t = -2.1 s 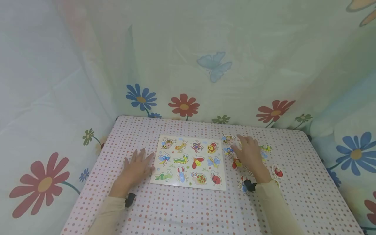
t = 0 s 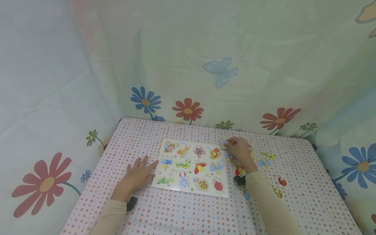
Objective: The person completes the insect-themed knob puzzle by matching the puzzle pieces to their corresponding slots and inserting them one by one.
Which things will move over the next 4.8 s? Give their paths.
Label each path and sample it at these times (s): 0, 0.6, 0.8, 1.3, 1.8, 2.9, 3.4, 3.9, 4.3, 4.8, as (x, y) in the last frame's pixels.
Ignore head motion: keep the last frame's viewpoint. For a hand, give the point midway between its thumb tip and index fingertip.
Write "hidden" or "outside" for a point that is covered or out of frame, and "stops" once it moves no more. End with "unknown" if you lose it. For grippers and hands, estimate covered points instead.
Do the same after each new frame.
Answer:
bee puzzle piece with blue wings: (226, 143) (211, 144) (205, 144) (189, 145) (171, 146) stops
right hand: (236, 142) (220, 143) (215, 143) (198, 144) (182, 145) (177, 148) (177, 148) (182, 144) (194, 144) (213, 147)

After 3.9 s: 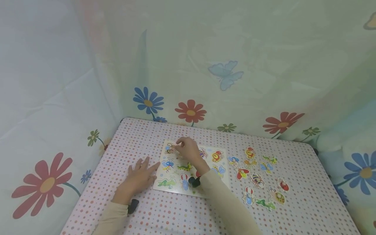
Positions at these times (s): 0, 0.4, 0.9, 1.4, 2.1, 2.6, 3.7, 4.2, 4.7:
orange ant puzzle piece: (250, 162) (250, 162) (250, 162) (250, 162) (250, 162) (250, 162) (250, 161) (248, 161) (236, 160)
right hand: (184, 145) (197, 146) (216, 150) (241, 155) (261, 158) (260, 161) (259, 163) (257, 161) (245, 158)

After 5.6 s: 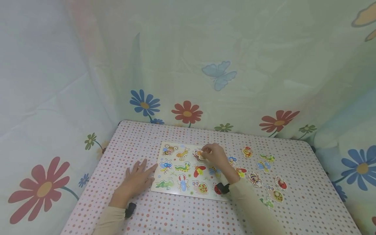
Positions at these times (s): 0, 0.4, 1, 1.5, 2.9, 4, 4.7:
orange ant puzzle piece: (200, 154) (190, 153) (182, 154) stops
right hand: (209, 153) (199, 151) (190, 152) (189, 153) (189, 153) (196, 152) (207, 151)

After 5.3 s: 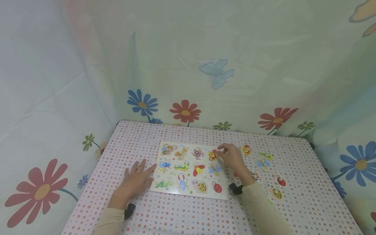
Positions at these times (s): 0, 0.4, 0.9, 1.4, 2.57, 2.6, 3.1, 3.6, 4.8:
striped spider puzzle piece: (256, 176) (256, 176) (256, 176) (256, 176) (255, 177) (255, 177) (248, 174) (234, 167) (209, 155)
right hand: (226, 150) (240, 155) (259, 162) (264, 172) (262, 176) (262, 176) (257, 171) (243, 166) (218, 154)

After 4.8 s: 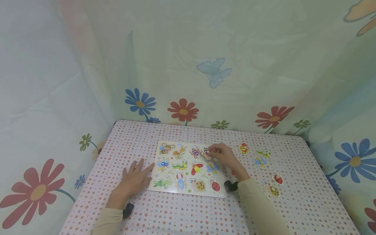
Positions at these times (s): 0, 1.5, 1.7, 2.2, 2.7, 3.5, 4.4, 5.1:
striped spider puzzle piece: (207, 153) (195, 153) stops
right hand: (216, 153) (203, 152) (203, 152) (203, 152) (205, 150) (226, 151) (249, 150) (256, 146)

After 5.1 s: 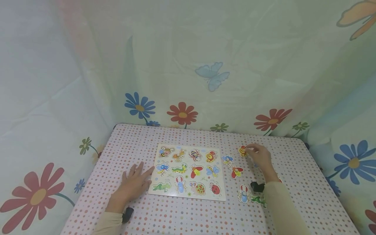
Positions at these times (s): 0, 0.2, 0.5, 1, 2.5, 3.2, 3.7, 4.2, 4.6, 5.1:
round red and yellow bug puzzle piece: (243, 151) (243, 151) (244, 151) (243, 151) (222, 155) (211, 157) stops
right hand: (255, 148) (255, 149) (254, 150) (254, 150) (231, 153) (222, 155) stops

